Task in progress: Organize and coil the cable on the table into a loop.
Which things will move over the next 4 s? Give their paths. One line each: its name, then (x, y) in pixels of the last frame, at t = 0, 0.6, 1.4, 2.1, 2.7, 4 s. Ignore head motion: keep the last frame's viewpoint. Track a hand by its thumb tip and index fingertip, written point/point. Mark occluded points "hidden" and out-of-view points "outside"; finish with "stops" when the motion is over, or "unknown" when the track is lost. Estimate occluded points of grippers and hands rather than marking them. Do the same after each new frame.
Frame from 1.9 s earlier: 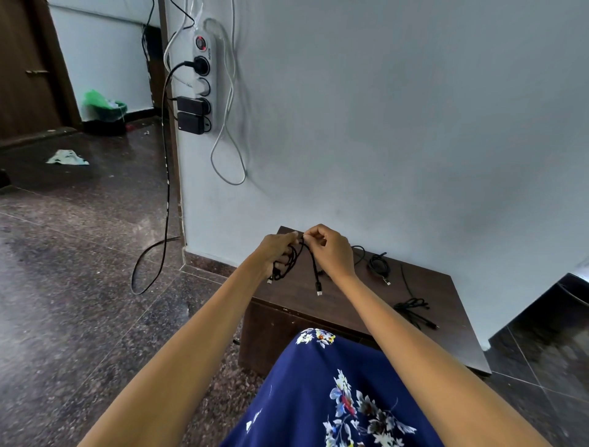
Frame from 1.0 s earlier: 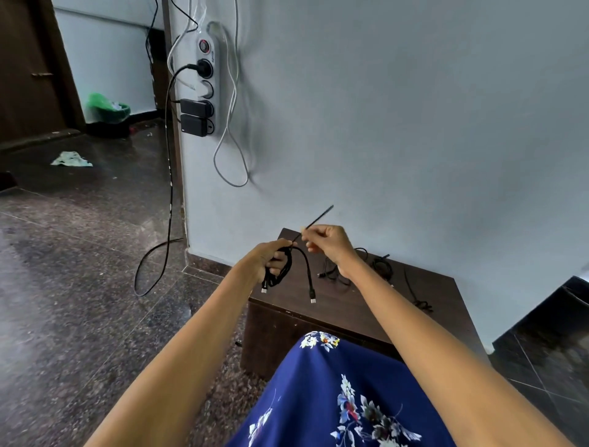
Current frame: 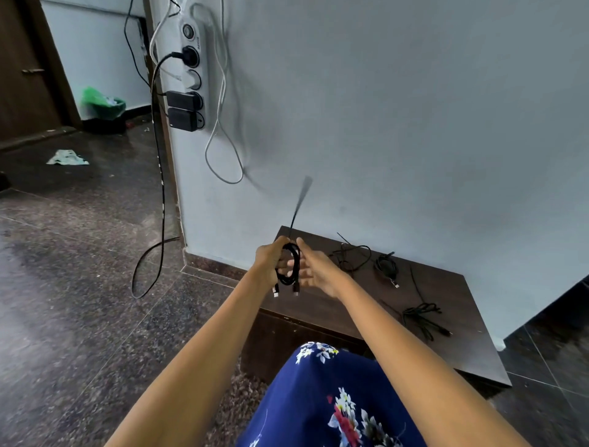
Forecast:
thin black cable: (350, 258) (350, 258) (345, 250) (386, 179) (363, 226) (319, 214)
left hand: (289, 244)/(287, 252) (276, 245)/(281, 258) (317, 255)/(319, 251) (349, 226)/(331, 202) (303, 223)/(311, 234) (305, 208)/(301, 228)
right hand: (294, 240)/(285, 260) (301, 263)/(298, 268) (338, 273)/(340, 277) (394, 167)/(387, 176) (381, 213)/(376, 213) (317, 211)/(310, 218)

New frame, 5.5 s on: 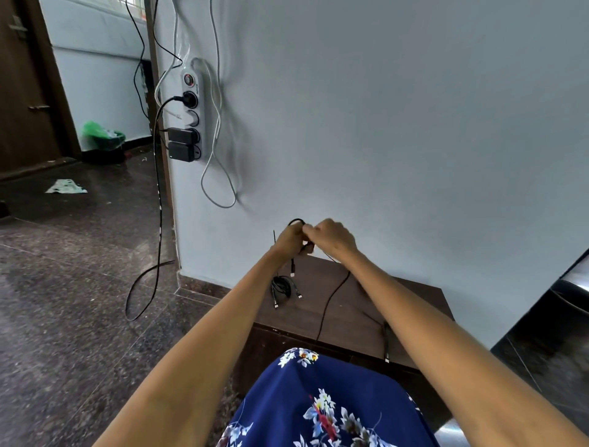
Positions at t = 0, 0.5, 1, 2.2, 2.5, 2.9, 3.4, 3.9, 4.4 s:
thin black cable: (302, 235) (308, 241) (304, 257) (312, 259) (317, 259) (330, 269) (342, 267) (334, 267) (313, 250)
black zip tie: (394, 291) (394, 291) (394, 291) (394, 291) (394, 291) (394, 291) (394, 291) (392, 261) (341, 252)
left hand: (307, 230)/(315, 238) (311, 216)/(314, 225) (311, 241)/(319, 257) (320, 240)/(323, 256) (324, 236)/(316, 251) (329, 249)/(339, 264) (339, 252)/(343, 261) (328, 253)/(335, 260) (304, 242)/(315, 244)
right hand: (308, 224)/(314, 245) (323, 233)/(313, 247) (317, 224)/(316, 238) (324, 233)/(330, 249) (327, 227)/(317, 248) (342, 246)/(330, 264) (395, 292)/(392, 300) (401, 278)/(400, 279) (349, 255)/(348, 260)

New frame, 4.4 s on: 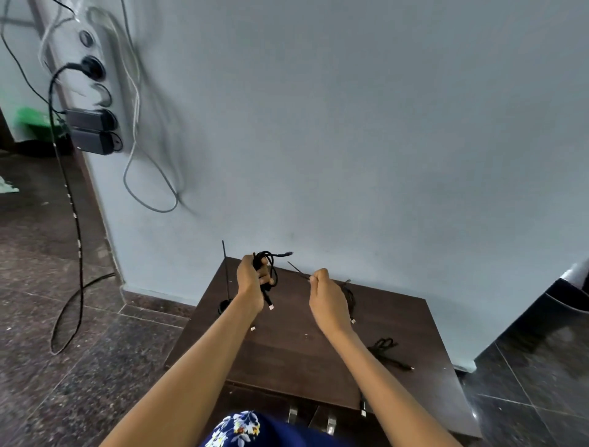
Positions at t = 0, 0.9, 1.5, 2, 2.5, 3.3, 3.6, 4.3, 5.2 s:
thin black cable: (265, 271) (267, 287) (239, 289) (259, 292) (248, 305) (244, 308) (246, 307) (243, 307) (240, 310)
black zip tie: (302, 272) (262, 261) (273, 269) (268, 270) (265, 277) (258, 277) (256, 276) (257, 273) (268, 262)
left hand: (255, 259)/(267, 263) (265, 267)/(271, 275) (236, 265)/(245, 255) (249, 272)/(248, 267) (265, 284)/(252, 291) (248, 277)/(252, 285) (250, 278)/(250, 288) (248, 278)/(253, 288) (245, 284)/(232, 293)
right hand: (313, 276)/(312, 280) (276, 290)/(260, 300) (264, 264)/(266, 270) (257, 275)/(267, 289) (265, 286)/(270, 306) (256, 281)/(258, 276) (254, 278)/(258, 276) (257, 274)/(255, 275) (254, 269)/(256, 270)

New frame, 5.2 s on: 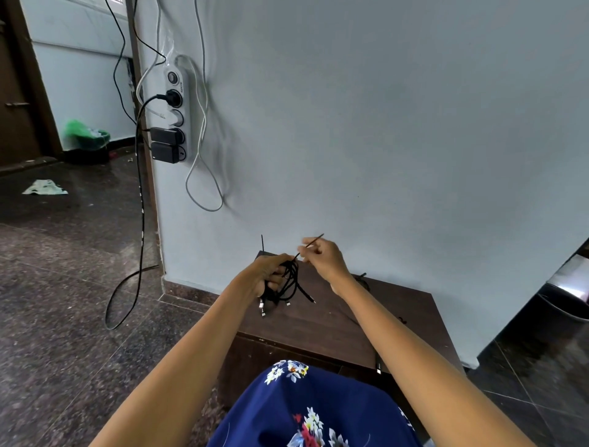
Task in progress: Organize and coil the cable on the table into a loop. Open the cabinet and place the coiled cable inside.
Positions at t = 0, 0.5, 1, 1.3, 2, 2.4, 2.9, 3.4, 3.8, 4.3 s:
thin black cable: (288, 279) (286, 283) (295, 286) (307, 300) (308, 289) (314, 285) (309, 287) stops
black zip tie: (308, 245) (307, 234) (303, 232) (303, 270) (326, 263) stops
dark brown cabinet door: (258, 355) (258, 355) (258, 355) (258, 355) (258, 355) (258, 355) (258, 355) (258, 355) (275, 367) (247, 403)
left hand: (293, 259)/(285, 264) (291, 260)/(286, 268) (296, 263)/(296, 270) (303, 275)/(309, 281) (298, 261)/(303, 268) (303, 281)/(312, 280) (301, 328)/(311, 329) (295, 363)/(301, 362) (310, 371)/(322, 381) (266, 436)/(276, 445)
right hand: (301, 248)/(300, 250) (293, 254)/(293, 260) (297, 259)/(293, 266) (310, 287)/(307, 284) (322, 272)/(320, 283) (329, 276)/(323, 280) (315, 319)/(306, 330) (313, 343)/(308, 347) (324, 369)/(322, 375) (284, 411)/(280, 407)

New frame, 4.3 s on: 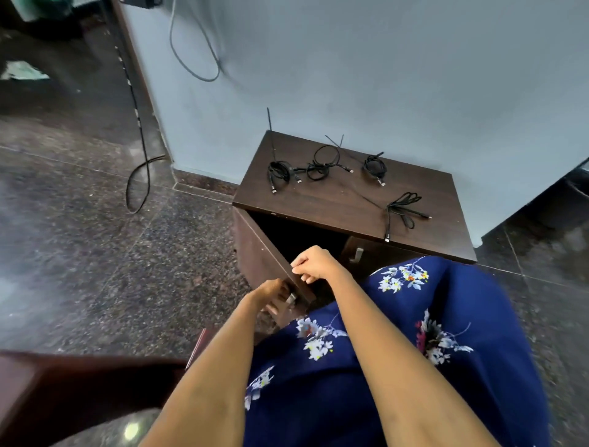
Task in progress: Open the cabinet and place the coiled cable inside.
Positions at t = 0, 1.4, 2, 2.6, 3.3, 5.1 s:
black coiled USB cable: (279, 172) (279, 172) (279, 172) (281, 178) (258, 269) hidden
thin black cable: (321, 165) (321, 165) (321, 165) (316, 179) (306, 255) hidden
black zip tie: (341, 145) (341, 145) (341, 145) (334, 141) (328, 225) hidden
dark brown cabinet door: (262, 263) (233, 242) stops
left hand: (282, 288)/(290, 295) (249, 239)/(241, 221) (277, 155)/(266, 157) (273, 166)/(273, 168) (261, 255)/(258, 251) unknown
right hand: (296, 270)/(293, 268) (256, 232)/(253, 219) (331, 156)/(330, 148) (323, 173)/(325, 174) (299, 256)/(302, 256) unknown

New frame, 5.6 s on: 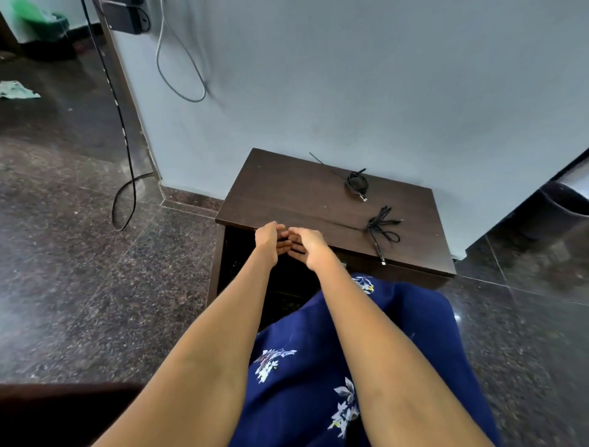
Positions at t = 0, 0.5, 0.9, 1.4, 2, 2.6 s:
tightly coiled black cable: (357, 183) (357, 183) (357, 183) (359, 182) (348, 192) (319, 209)
loosely bundled black cable: (379, 224) (379, 224) (384, 217) (393, 212) (393, 212) (382, 223)

